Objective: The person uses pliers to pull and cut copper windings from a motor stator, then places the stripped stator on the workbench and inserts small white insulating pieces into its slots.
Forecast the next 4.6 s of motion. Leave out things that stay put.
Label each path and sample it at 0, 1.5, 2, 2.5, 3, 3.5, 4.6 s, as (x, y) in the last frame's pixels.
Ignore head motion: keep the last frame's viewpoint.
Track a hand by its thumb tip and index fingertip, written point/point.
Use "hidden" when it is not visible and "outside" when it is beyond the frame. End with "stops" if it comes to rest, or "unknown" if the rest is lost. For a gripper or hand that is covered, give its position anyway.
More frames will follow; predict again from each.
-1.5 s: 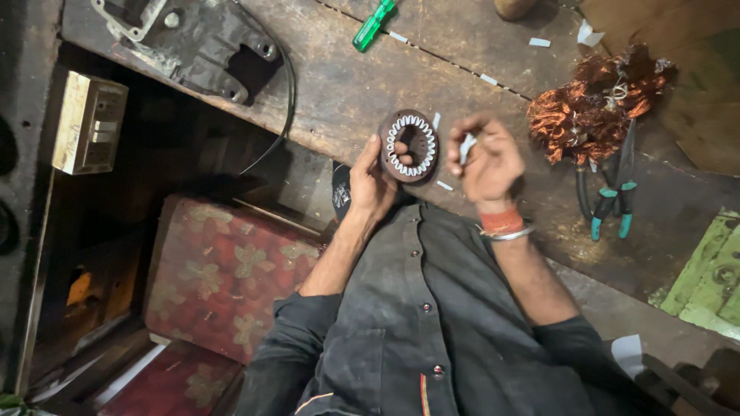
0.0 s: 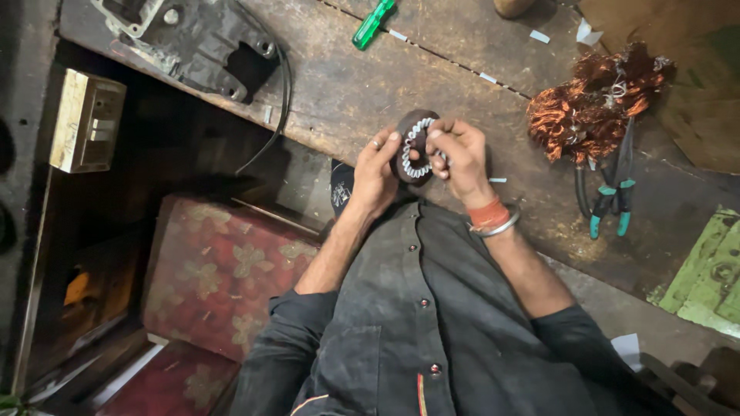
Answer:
left hand: (395, 138)/(409, 128) (394, 138)/(402, 124) (388, 135)/(398, 134) (390, 133)/(393, 138) (387, 131)/(392, 139) (394, 132)/(396, 143) (405, 141)/(411, 130)
right hand: (436, 135)/(433, 133) (431, 131)/(431, 130) (436, 130)/(426, 131) (417, 145)/(414, 133) (413, 144)/(416, 135) (418, 137)/(422, 136) (428, 139)/(432, 137)

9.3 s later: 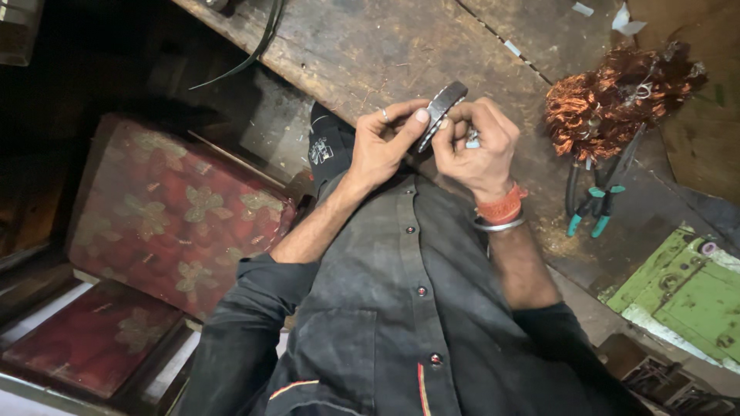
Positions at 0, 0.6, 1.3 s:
round motor stator with white slot liners: (439, 116) (423, 108) (425, 114)
bunch of small white insulating pieces: (472, 139) (463, 138) (454, 138)
left hand: (422, 120)/(429, 105) (389, 98)/(397, 99) (391, 102)/(408, 104)
right hand: (447, 117)/(454, 117) (441, 120)/(435, 112) (419, 117)/(421, 113)

